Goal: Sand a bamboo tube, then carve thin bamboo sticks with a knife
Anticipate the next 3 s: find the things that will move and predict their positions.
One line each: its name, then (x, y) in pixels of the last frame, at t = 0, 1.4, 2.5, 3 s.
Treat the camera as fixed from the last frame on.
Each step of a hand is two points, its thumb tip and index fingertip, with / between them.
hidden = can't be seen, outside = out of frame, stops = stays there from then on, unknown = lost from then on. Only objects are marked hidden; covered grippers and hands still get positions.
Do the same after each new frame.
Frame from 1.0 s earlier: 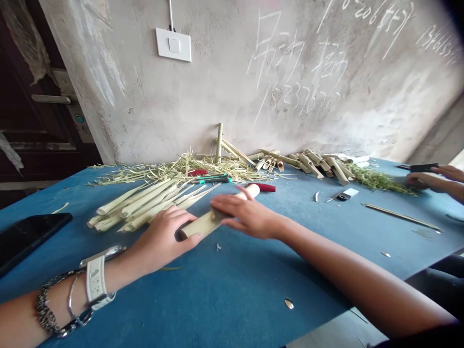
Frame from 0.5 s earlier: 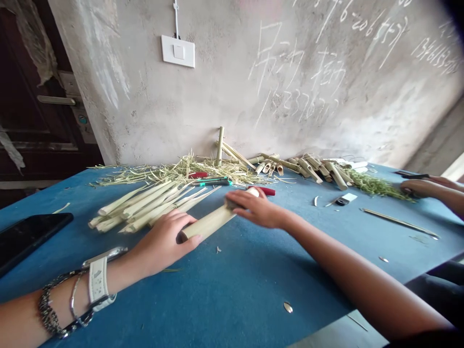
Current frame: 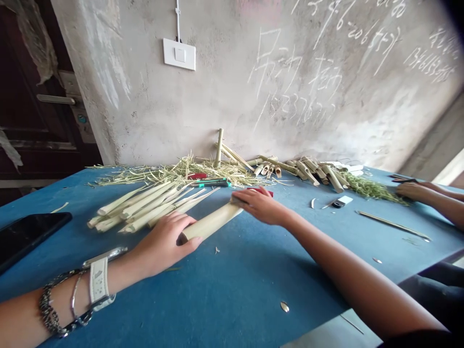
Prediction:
gray sandpaper piece: (239, 201) (251, 196) (218, 224) (241, 210)
bunch of carved bamboo sticks: (145, 206) (145, 206) (145, 206) (164, 204)
left hand: (202, 237)/(200, 229) (204, 239)/(200, 227) (204, 242)/(200, 231) (174, 223)/(173, 215)
right hand: (238, 207)/(229, 197) (240, 199)/(235, 194) (223, 232)/(210, 211) (237, 223)/(227, 207)

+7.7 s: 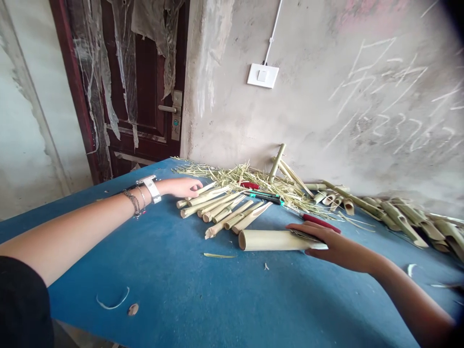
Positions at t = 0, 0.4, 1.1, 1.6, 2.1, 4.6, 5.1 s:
thick pale bamboo tube: (281, 241) (279, 240) (288, 264) (271, 245) (278, 238) (271, 232) (275, 231)
gray sandpaper piece: (304, 235) (304, 235) (316, 244) (299, 235) (272, 237) (273, 245) (274, 241)
bunch of carved bamboo sticks: (221, 206) (225, 208) (222, 200) (215, 196) (218, 200) stops
left hand: (198, 194)/(203, 191) (215, 206)/(218, 194) (239, 242)/(257, 243) (236, 230)/(244, 229) (244, 259)/(259, 234) (205, 174)/(202, 173) unknown
right hand: (304, 251)/(286, 227) (306, 250)/(286, 227) (327, 264)/(295, 243) (301, 251)/(281, 226) (275, 262)/(262, 220) (274, 254)/(260, 227) (277, 249)/(259, 224)

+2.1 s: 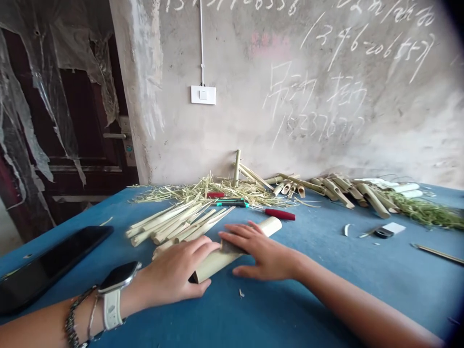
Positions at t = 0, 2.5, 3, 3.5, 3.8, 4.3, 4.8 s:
thick pale bamboo tube: (233, 247) (237, 245) (235, 242) (238, 243) (242, 246) (248, 262) (252, 251)
gray sandpaper piece: (232, 246) (239, 253) (237, 249) (241, 251) (240, 249) (258, 248) (262, 239)
thin pale bamboo stick: hidden hidden hidden (124, 199) (151, 182) (223, 242) (219, 260)
thin green bamboo stick: hidden hidden hidden (126, 193) (151, 176) (226, 238) (220, 244)
left hand: (208, 281)/(219, 248) (168, 198)/(165, 198) unknown
right hand: (237, 272)/(221, 233) (243, 261)/(224, 239) (242, 256)/(220, 237) (241, 258)/(221, 238) (245, 257)/(223, 241) (263, 271)/(238, 248) (264, 258)/(244, 234)

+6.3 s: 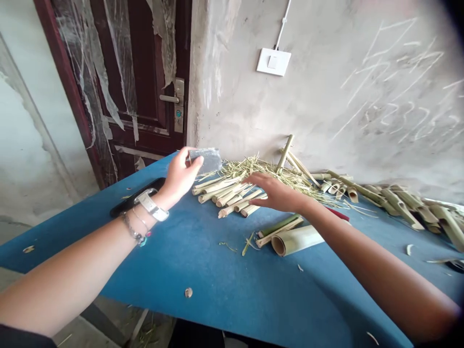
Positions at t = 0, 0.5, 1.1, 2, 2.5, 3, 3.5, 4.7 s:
bunch of carved bamboo sticks: (231, 194) (229, 196) (231, 196) (235, 199) (237, 201) (237, 202) (236, 201) (231, 193)
left hand: (204, 158)/(203, 157) (197, 157)/(195, 156) (200, 160)/(200, 159) (197, 158)/(196, 158) (197, 158)/(196, 157) (195, 157)/(195, 157) (194, 156)/(194, 156) (200, 163)/(200, 163)
right hand: (249, 205)/(239, 188) (254, 217)/(239, 208) (245, 211)/(233, 205) (233, 203)/(223, 201) (233, 200)/(219, 201) (221, 194)/(209, 192) (215, 184)/(204, 188) (260, 208)/(250, 212)

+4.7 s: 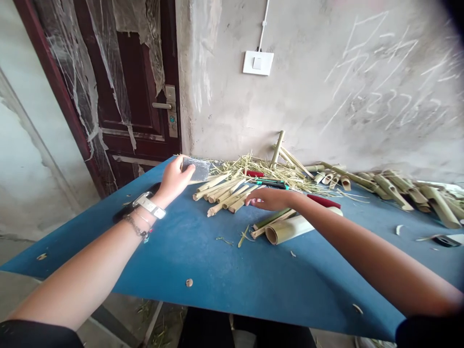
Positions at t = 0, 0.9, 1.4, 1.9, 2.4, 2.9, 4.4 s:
thick pale bamboo tube: (301, 224) (300, 224) (265, 174) (232, 180) (253, 179) stops
gray sandpaper piece: (196, 170) (202, 173) (198, 172) (198, 171) (205, 171) (264, 194) (256, 215)
thin pale bamboo stick: (271, 224) (271, 224) (271, 224) (271, 224) (275, 221) (283, 216) (294, 206)
thin green bamboo stick: (271, 218) (271, 218) (271, 218) (271, 218) (273, 216) (277, 210) (295, 211)
left hand: (193, 166)/(194, 166) (199, 169)/(200, 169) (196, 168)/(196, 169) (195, 169)/(195, 168) (203, 167)/(202, 161) (260, 190)/(263, 178) (275, 221)/(270, 217)
right hand: (254, 203)/(246, 208) (297, 239)/(277, 224) (260, 184)/(247, 163) (241, 186)/(228, 174) (283, 220)/(273, 216) (298, 215)/(289, 213) (331, 194)/(318, 196)

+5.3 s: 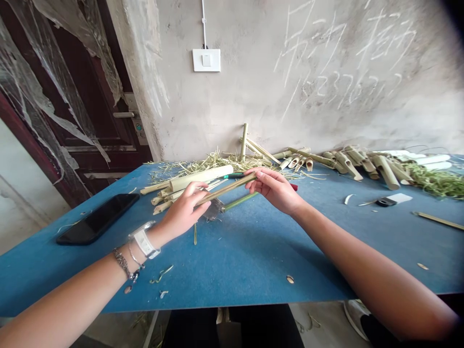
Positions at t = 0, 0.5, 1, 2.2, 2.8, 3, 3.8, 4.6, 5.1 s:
left hand: (210, 202)/(213, 197) (207, 197)/(206, 195) (205, 195)/(205, 195) (198, 187)/(199, 186) (204, 193)/(206, 186) (204, 195)/(206, 189) (203, 195)/(204, 189) (207, 198)/(209, 193) (208, 201)/(214, 197)
right hand: (256, 173)/(245, 175) (256, 175)/(249, 175) (245, 191)/(242, 190) (250, 187)/(247, 179) (249, 184)/(245, 177) (246, 188)/(242, 182) (247, 187)/(241, 182) (250, 184)/(244, 176) (251, 178)/(247, 178)

